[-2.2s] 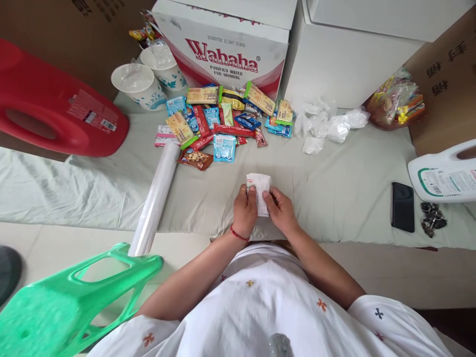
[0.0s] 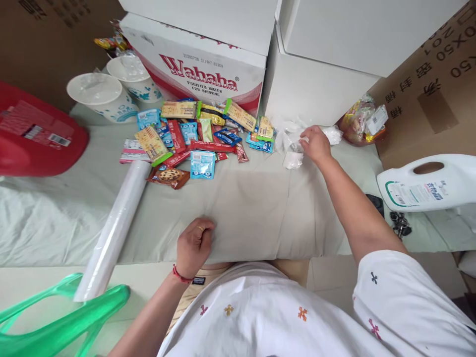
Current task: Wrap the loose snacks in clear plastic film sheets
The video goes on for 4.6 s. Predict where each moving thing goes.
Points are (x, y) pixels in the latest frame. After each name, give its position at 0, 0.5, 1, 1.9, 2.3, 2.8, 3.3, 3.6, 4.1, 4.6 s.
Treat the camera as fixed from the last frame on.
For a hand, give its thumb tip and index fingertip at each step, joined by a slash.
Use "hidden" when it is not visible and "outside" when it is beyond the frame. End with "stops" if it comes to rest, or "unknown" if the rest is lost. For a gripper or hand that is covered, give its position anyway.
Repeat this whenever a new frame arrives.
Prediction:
clear plastic film sheet: (311, 142) (271, 192) (277, 206) (262, 212) (268, 216) (262, 229) (257, 215) (255, 213) (249, 205) (253, 229)
left hand: (208, 232)/(215, 232) (251, 203)/(260, 209) (258, 224)/(254, 221) (244, 207)/(243, 217) (244, 211)/(240, 215) (242, 204)/(240, 220) (214, 192)/(213, 210) (217, 193)/(213, 211) (202, 190)/(215, 198) (257, 199)/(253, 205)
right hand: (304, 141)/(303, 135) (280, 197)/(282, 196) (286, 195)/(288, 198) (279, 203)/(279, 207) (279, 209)/(280, 211) (287, 209)/(288, 210) (303, 205)/(305, 206) (294, 218)/(295, 201) (273, 206)/(270, 208) (253, 201)/(254, 203)

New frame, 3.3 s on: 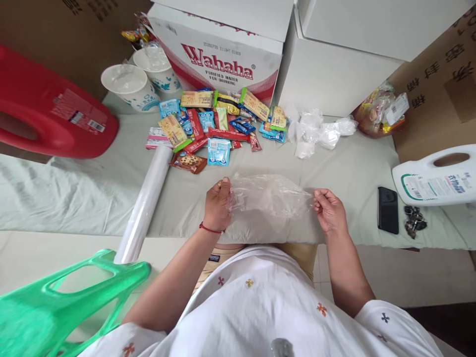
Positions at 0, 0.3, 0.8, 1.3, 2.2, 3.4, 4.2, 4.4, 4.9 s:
clear plastic film sheet: (271, 198) (268, 197) (263, 188) (266, 210) (276, 198) (273, 200) (290, 204) stops
left hand: (231, 175)/(229, 192) (233, 177)/(229, 193) (221, 172)/(230, 182) (271, 182)/(266, 189) (265, 182)/(263, 186) (239, 191)/(235, 194) (259, 225)/(259, 218) (252, 215)/(254, 220) (272, 190)/(270, 195)
right hand: (315, 191)/(316, 194) (306, 203)/(307, 187) (286, 191)/(283, 193) (267, 184)/(268, 187) (288, 179)/(289, 180) (310, 200)/(309, 200) (281, 201)/(276, 191) stops

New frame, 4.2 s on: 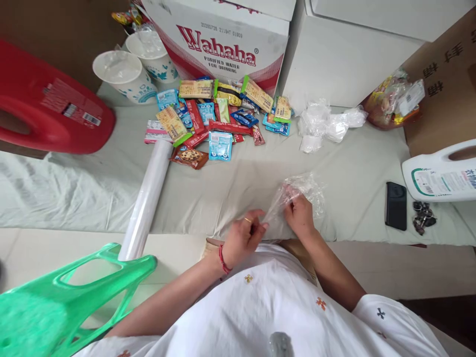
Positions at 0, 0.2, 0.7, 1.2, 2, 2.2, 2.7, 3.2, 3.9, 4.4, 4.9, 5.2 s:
clear plastic film sheet: (296, 201) (297, 201) (296, 202) (293, 200) (276, 186) (274, 185) (280, 182) (281, 184) (265, 196) (259, 196) (255, 196) (254, 199)
left hand: (263, 222)/(262, 215) (255, 212)/(258, 217) (276, 186)/(274, 191) (271, 182)/(267, 185) (240, 166)/(230, 166) (230, 172)/(220, 164) (274, 202)/(280, 188) (279, 201)/(300, 204) (245, 200)/(245, 182) (246, 206)/(241, 180) (236, 217)/(241, 205) (233, 235)/(236, 220)
right hand: (285, 197)/(280, 187) (283, 195)/(279, 183) (281, 197)/(278, 186) (278, 195)/(277, 180) (277, 193)/(282, 170) (276, 193)/(286, 167) (271, 195)/(287, 166) (274, 197)/(284, 166) (287, 158)/(284, 155) (271, 176)/(266, 152) (273, 156)/(277, 159) (281, 161)/(284, 163)

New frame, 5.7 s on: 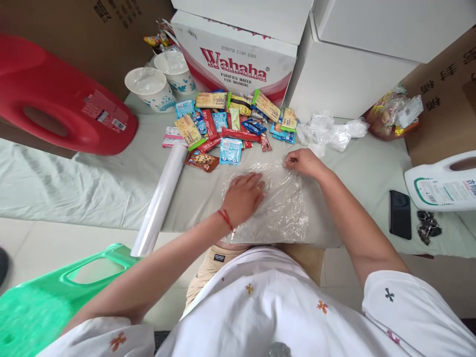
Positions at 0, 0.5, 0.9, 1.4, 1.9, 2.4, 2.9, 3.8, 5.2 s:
light blue snack packet: (283, 134) (276, 131) (278, 124) (271, 190) (273, 188) (274, 189) (269, 192) (267, 198) (267, 198)
light blue snack packet: (231, 152) (231, 152) (231, 152) (231, 152) (231, 152) (231, 152) (231, 152) (229, 152) (267, 194)
red stick snack packet: (241, 136) (241, 136) (241, 136) (241, 136) (241, 136) (241, 136) (241, 136) (241, 136) (244, 150)
pale green snack packet: (234, 119) (234, 119) (234, 119) (234, 119) (234, 119) (234, 119) (234, 119) (234, 119) (249, 151)
left hand: (264, 194)/(266, 187) (257, 187)/(258, 172) (256, 187)/(258, 171) (256, 185)/(258, 171) (256, 186)/(258, 171) (253, 184)/(258, 171) stops
right hand: (286, 165)/(287, 167) (276, 142)/(276, 128) (284, 126)/(282, 127) (270, 180)/(266, 184) (275, 191)/(273, 167) (271, 180)/(269, 179) (270, 178)/(270, 178) (231, 144)/(236, 149) (261, 163)/(264, 153)

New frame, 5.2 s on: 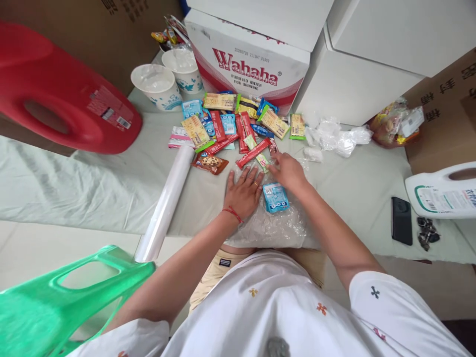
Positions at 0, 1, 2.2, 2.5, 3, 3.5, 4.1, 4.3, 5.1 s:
light blue snack packet: (275, 196) (275, 196) (275, 196) (275, 196) (275, 196) (277, 206) stops
light blue snack packet: (228, 124) hidden (282, 190) (283, 187) (283, 187) (277, 193) (277, 192) (276, 204) (277, 202)
red stick snack packet: (253, 153) hidden (247, 104) stops
pale green snack packet: (257, 154) hidden (262, 121) stops
left hand: (262, 187)/(265, 173) (261, 188)/(265, 174) (258, 184)/(260, 170) (249, 170)/(246, 160) (248, 172)/(246, 173) (239, 202)/(237, 206) (236, 201)/(236, 205) (235, 201)/(235, 204) (243, 193)/(240, 178)

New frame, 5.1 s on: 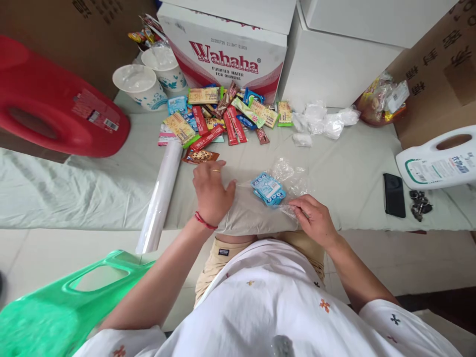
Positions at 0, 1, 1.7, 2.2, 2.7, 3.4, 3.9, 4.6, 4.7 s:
clear plastic film sheet: (268, 193) (275, 190) (272, 187) (281, 187) (271, 179) (273, 178) (265, 177) stops
left hand: (234, 181)/(229, 167) (256, 188)/(255, 186) (239, 183)/(246, 179) (256, 184)/(263, 184) (227, 157)/(231, 154) (246, 182)/(244, 183) (229, 176)/(224, 166) (258, 197)/(270, 178) (263, 194)/(269, 178)
right hand: (296, 207)/(286, 206) (297, 206)/(288, 204) (298, 197)/(295, 198) (298, 197)/(294, 198) (296, 186)/(295, 189) (298, 183)/(300, 189) (296, 182)/(300, 188) (260, 169)/(257, 157) (258, 163)/(258, 163)

